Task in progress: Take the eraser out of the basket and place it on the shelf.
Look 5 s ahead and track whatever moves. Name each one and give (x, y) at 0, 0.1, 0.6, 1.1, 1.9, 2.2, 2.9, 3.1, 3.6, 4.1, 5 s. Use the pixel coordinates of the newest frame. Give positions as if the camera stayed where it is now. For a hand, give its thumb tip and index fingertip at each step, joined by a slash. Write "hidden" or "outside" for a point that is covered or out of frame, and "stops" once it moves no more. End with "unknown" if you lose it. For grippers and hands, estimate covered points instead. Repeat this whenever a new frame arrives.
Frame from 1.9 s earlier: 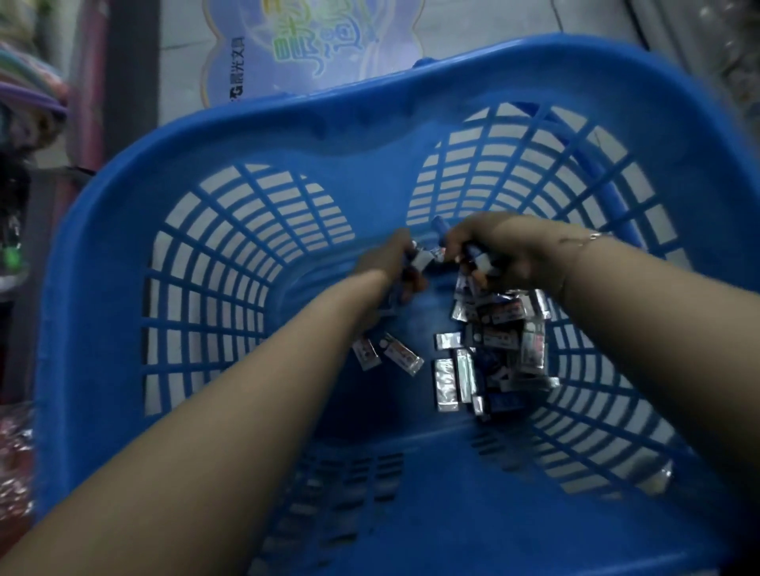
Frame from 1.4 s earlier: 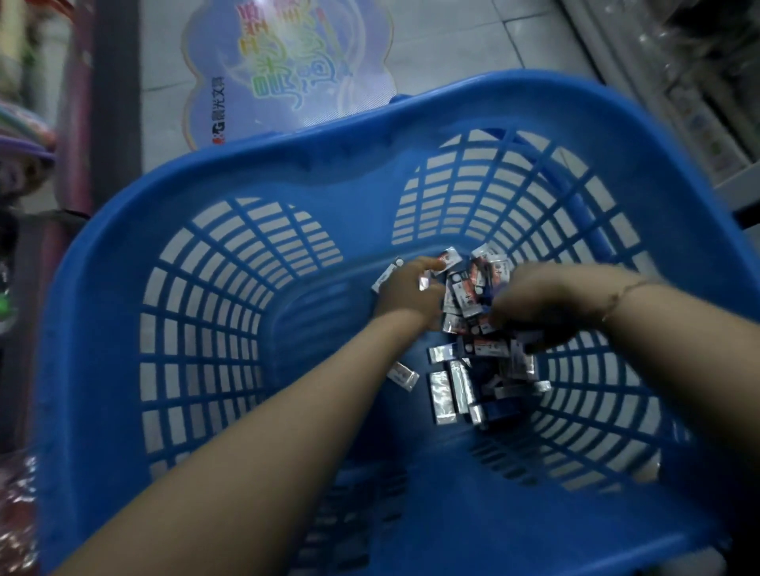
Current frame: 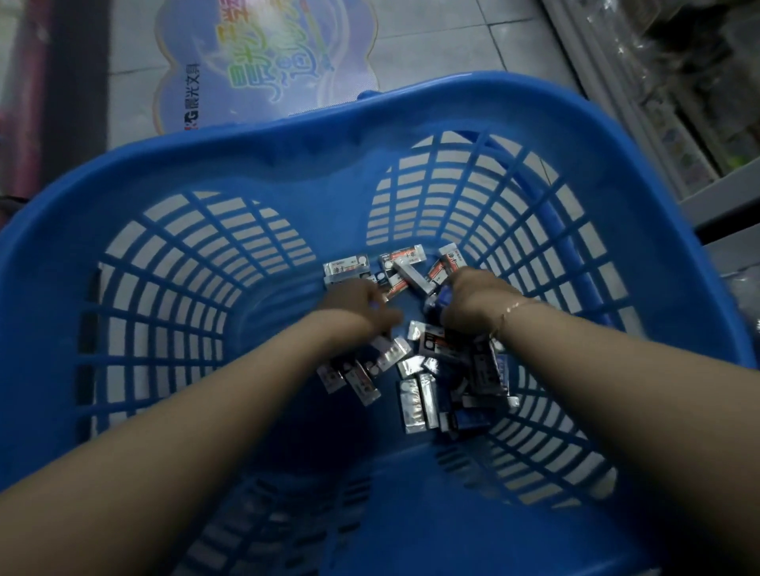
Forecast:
bunch of blue erasers: (378, 309) (354, 305) hidden hidden hidden hidden hidden hidden hidden hidden hidden
left hand: (398, 309)/(386, 315) (374, 275)/(368, 287) unknown
right hand: (445, 312)/(447, 294) (416, 293)/(416, 286) unknown

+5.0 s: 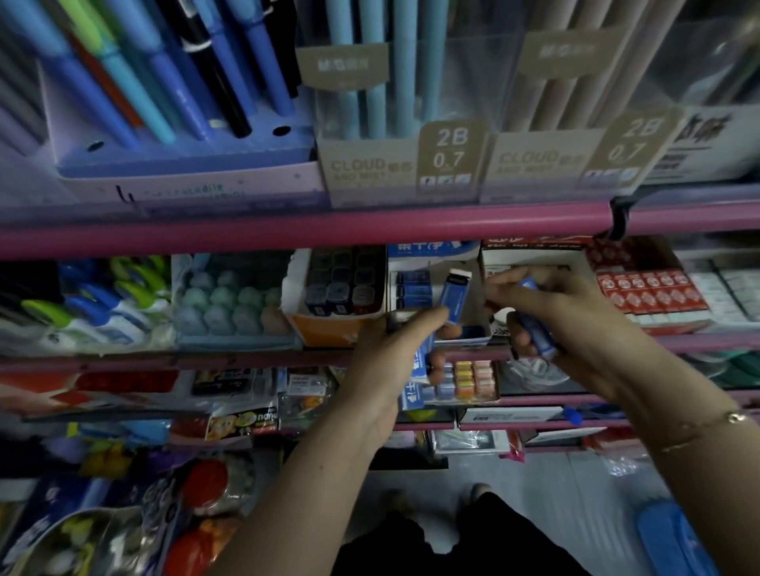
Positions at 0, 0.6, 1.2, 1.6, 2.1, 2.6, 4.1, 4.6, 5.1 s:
bunch of blue erasers: (418, 371) (413, 381) (421, 381) (443, 388) (411, 375) (427, 362) (405, 376) (428, 355) (423, 361)
bunch of blue erasers: (534, 321) (458, 297) (470, 329) (476, 341) (502, 285) (474, 285) (513, 340) (468, 264) (469, 285)
left hand: (450, 309)/(463, 324) (439, 324)/(436, 337) (422, 326)/(438, 338) (462, 326)/(486, 324) (439, 322)/(441, 329) (439, 357)/(425, 318) (428, 315)/(443, 331) (444, 351)/(429, 315) (432, 362)/(418, 324)
right hand: (482, 292)/(480, 293) (445, 306)/(439, 280) (425, 350)/(439, 346) (454, 373)/(432, 334) (459, 302)/(460, 281) (469, 284)/(453, 265) (488, 302)/(479, 309) (450, 265)/(457, 248) (460, 282)/(451, 272)

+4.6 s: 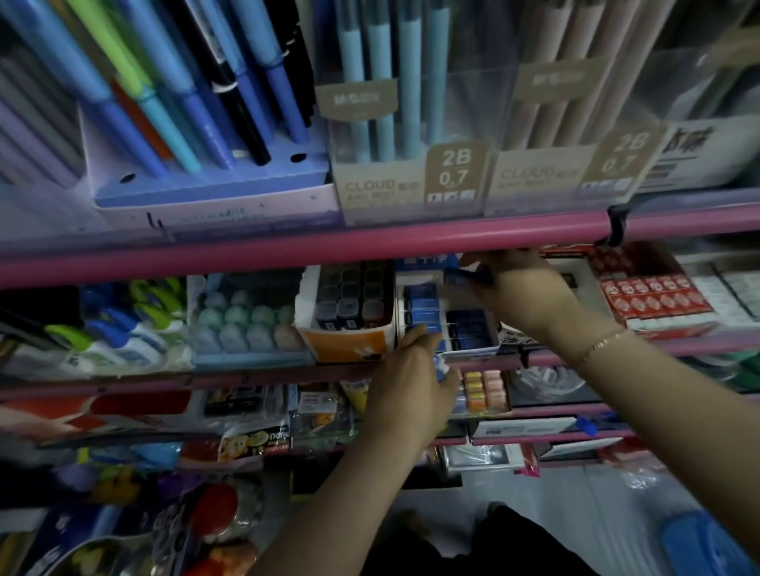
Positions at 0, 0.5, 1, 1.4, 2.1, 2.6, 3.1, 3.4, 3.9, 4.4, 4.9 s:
bunch of blue erasers: (441, 366) (435, 372) (431, 395) (431, 397) (428, 365) (426, 362) (420, 361) (441, 398) (418, 414) (398, 396) (408, 394)
bunch of blue erasers: (475, 276) (478, 296) (481, 320) (469, 328) (461, 287) hidden hidden hidden hidden hidden hidden
blue eraser: hidden hidden hidden hidden hidden hidden hidden (441, 352) (464, 348) (462, 320) hidden
left hand: (456, 361)/(439, 327) (444, 373)/(429, 336) (474, 338)/(481, 340) (460, 337)/(464, 349) (456, 359)/(426, 330) (457, 360)/(437, 339) (407, 307)/(453, 328) (425, 306)/(453, 328) (438, 343)/(445, 355) (390, 358)/(395, 355) (400, 349)/(404, 339)
right hand: (457, 277)/(464, 260) (468, 294)/(458, 284) (477, 311)/(458, 290) (472, 336)/(474, 318) (475, 282)/(458, 269) (472, 290)/(460, 287) (409, 378)/(405, 343) (431, 370)/(424, 341) (473, 356)/(454, 336) (479, 336)/(471, 333) (401, 367)/(403, 356)

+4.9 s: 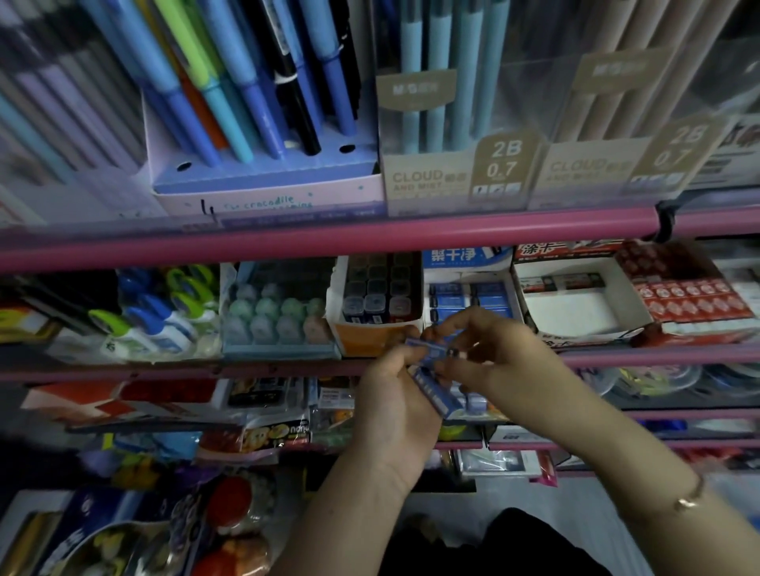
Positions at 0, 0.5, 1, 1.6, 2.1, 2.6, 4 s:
bunch of blue erasers: (437, 387) (432, 416) (462, 345) (461, 345) hidden hidden hidden
blue eraser: (427, 346) (478, 318) (510, 299) (490, 308) hidden hidden hidden
blue eraser: hidden hidden hidden hidden (457, 332) (481, 319) (517, 306)
left hand: (429, 343)/(435, 333) (460, 334)/(466, 336) (468, 346)/(464, 322) (469, 354)/(466, 332) (445, 312)/(461, 268) (480, 323)/(493, 304) (480, 335)/(484, 323)
right hand: (432, 361)/(434, 349) (457, 326)/(471, 304) (505, 300)/(509, 294) (494, 306)/(492, 307) (480, 349)/(471, 334) (489, 306)/(490, 322) (544, 338)/(528, 325)

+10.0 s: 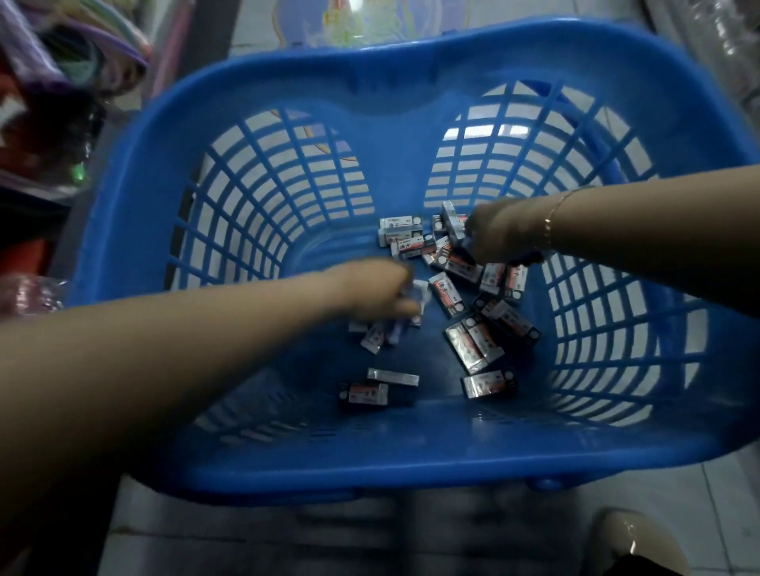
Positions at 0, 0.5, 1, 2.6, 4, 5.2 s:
handful of blue erasers: (401, 318) (373, 252) (368, 292) (324, 287) hidden hidden
handful of blue erasers: (499, 247) (399, 349) hidden (488, 287) hidden hidden
left hand: (422, 305)/(403, 295) (385, 229)/(370, 236) (396, 278)/(384, 283) (356, 280)/(346, 297) unknown
right hand: (470, 253)/(479, 251) (405, 365)/(406, 352) (463, 342)/(446, 284) (461, 301)/(463, 306) unknown

